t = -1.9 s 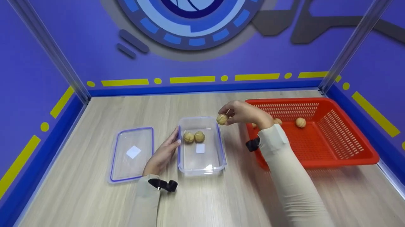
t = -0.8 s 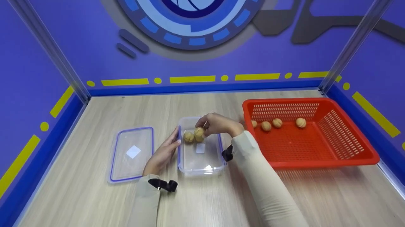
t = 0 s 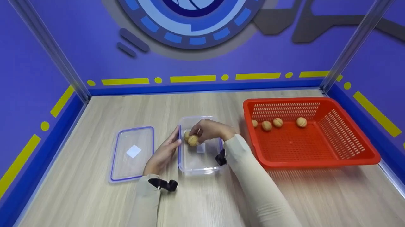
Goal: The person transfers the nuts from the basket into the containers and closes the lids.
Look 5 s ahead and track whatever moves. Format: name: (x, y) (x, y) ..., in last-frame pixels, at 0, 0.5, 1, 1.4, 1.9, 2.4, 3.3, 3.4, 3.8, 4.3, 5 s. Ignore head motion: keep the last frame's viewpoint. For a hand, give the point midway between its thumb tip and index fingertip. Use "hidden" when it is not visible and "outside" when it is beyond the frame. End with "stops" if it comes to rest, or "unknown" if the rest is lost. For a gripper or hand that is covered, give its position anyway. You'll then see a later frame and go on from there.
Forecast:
walnut: (193, 141) (190, 145) (191, 149) (194, 152) stops
right hand: (197, 142) (193, 147) (194, 151) (196, 153) (198, 152) (200, 148) (210, 131) (213, 129) (227, 120) (244, 114) (262, 116)

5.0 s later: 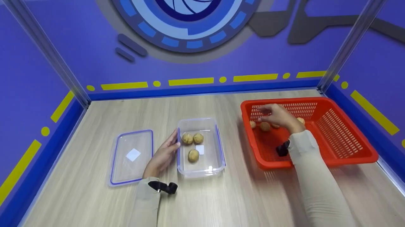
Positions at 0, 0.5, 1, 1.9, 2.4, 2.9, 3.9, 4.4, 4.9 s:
walnut: (265, 126) (265, 126) (264, 126) (265, 133) (264, 134) (262, 131) (260, 119) (257, 114) (249, 110)
right hand: (260, 117) (263, 122) (264, 128) (266, 135) (264, 138) (263, 136) (260, 123) (257, 118) (250, 114)

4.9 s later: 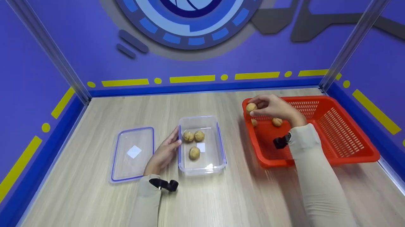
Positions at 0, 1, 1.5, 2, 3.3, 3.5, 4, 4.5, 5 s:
walnut: (251, 108) (224, 110) (210, 118) (202, 123) (194, 138) (195, 140) (195, 142) stops
right hand: (251, 112) (225, 114) (212, 121) (204, 128) (197, 142) stops

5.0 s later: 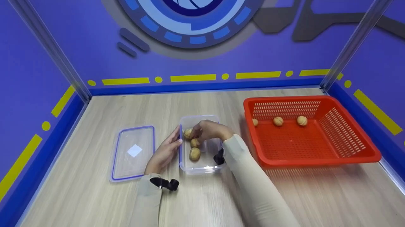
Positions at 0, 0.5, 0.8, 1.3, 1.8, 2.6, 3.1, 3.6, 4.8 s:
right hand: (197, 143) (198, 139) (199, 133) (209, 123) (221, 115) (247, 107) (263, 109) (271, 113) (278, 125)

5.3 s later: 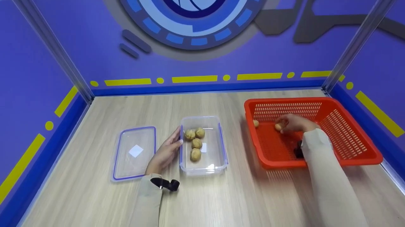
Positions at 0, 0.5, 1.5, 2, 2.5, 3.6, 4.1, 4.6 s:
walnut: (279, 127) (280, 130) (279, 130) (279, 127) (274, 125) (253, 120) (241, 123) (228, 127)
right hand: (279, 130) (280, 133) (280, 133) (280, 131) (275, 129) (254, 125) (244, 127) (230, 131)

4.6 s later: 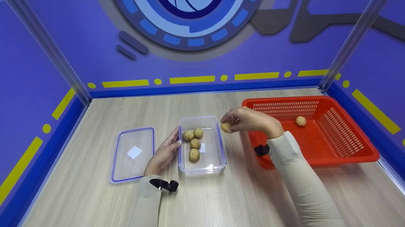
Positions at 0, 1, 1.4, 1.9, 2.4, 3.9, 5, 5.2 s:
walnut: (226, 127) (205, 133) (200, 136) (200, 138) (201, 142) stops
right hand: (228, 131) (207, 136) (202, 139) (202, 140) (205, 144) (206, 133) (249, 106) (258, 106)

